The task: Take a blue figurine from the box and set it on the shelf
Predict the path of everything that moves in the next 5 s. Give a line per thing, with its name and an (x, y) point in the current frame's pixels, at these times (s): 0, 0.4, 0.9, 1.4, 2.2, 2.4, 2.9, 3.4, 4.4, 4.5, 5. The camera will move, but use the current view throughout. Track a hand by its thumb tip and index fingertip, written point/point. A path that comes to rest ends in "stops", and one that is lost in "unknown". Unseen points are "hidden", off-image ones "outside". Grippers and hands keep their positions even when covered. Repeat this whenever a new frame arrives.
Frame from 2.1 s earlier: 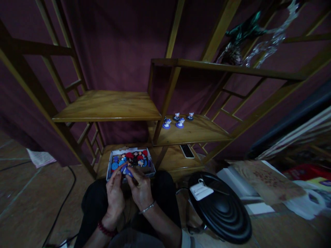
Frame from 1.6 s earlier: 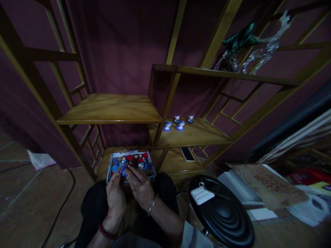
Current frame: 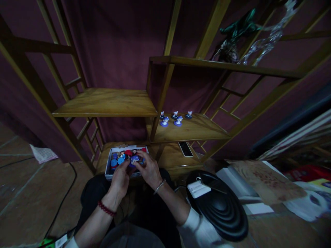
blue and white figurine: (135, 161) (139, 158) (148, 159) (146, 163) (153, 158) (157, 155) (171, 152) (183, 149) (197, 140) (199, 139) (205, 131)
left hand: (130, 160)/(131, 158) (136, 158)/(136, 156) (143, 161)/(143, 159) (143, 164)/(144, 163) (150, 160)/(150, 159) (153, 158)/(155, 156) (167, 154)/(169, 153) (182, 151)/(182, 151) (197, 147)/(199, 141) (199, 146)/(201, 139) (204, 142)/(208, 133)
right hand: (135, 162)/(136, 152) (143, 162)/(144, 152) (148, 160)/(149, 151) (146, 163)/(146, 158) (155, 161)/(155, 149) (159, 163)/(161, 149) (169, 161)/(171, 150) (182, 156)/(182, 148) (195, 147)/(195, 140) (197, 146)/(197, 139) (202, 137)/(202, 131)

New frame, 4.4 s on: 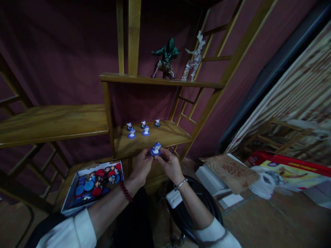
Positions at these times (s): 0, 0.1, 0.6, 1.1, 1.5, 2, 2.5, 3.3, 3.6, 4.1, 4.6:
blue and white figurine: (156, 149) (158, 147) (165, 138) (163, 131) (162, 129) (162, 127) stops
left hand: (155, 157)/(157, 150) (157, 155)/(158, 148) (163, 149)/(166, 141) (163, 144)/(168, 136) (162, 143)/(166, 133) (163, 142)/(163, 132) (162, 140)/(161, 133) stops
right hand: (155, 157)/(156, 149) (157, 155)/(158, 147) (163, 144)/(164, 138) (163, 137)/(163, 133) (162, 134)/(162, 130) stops

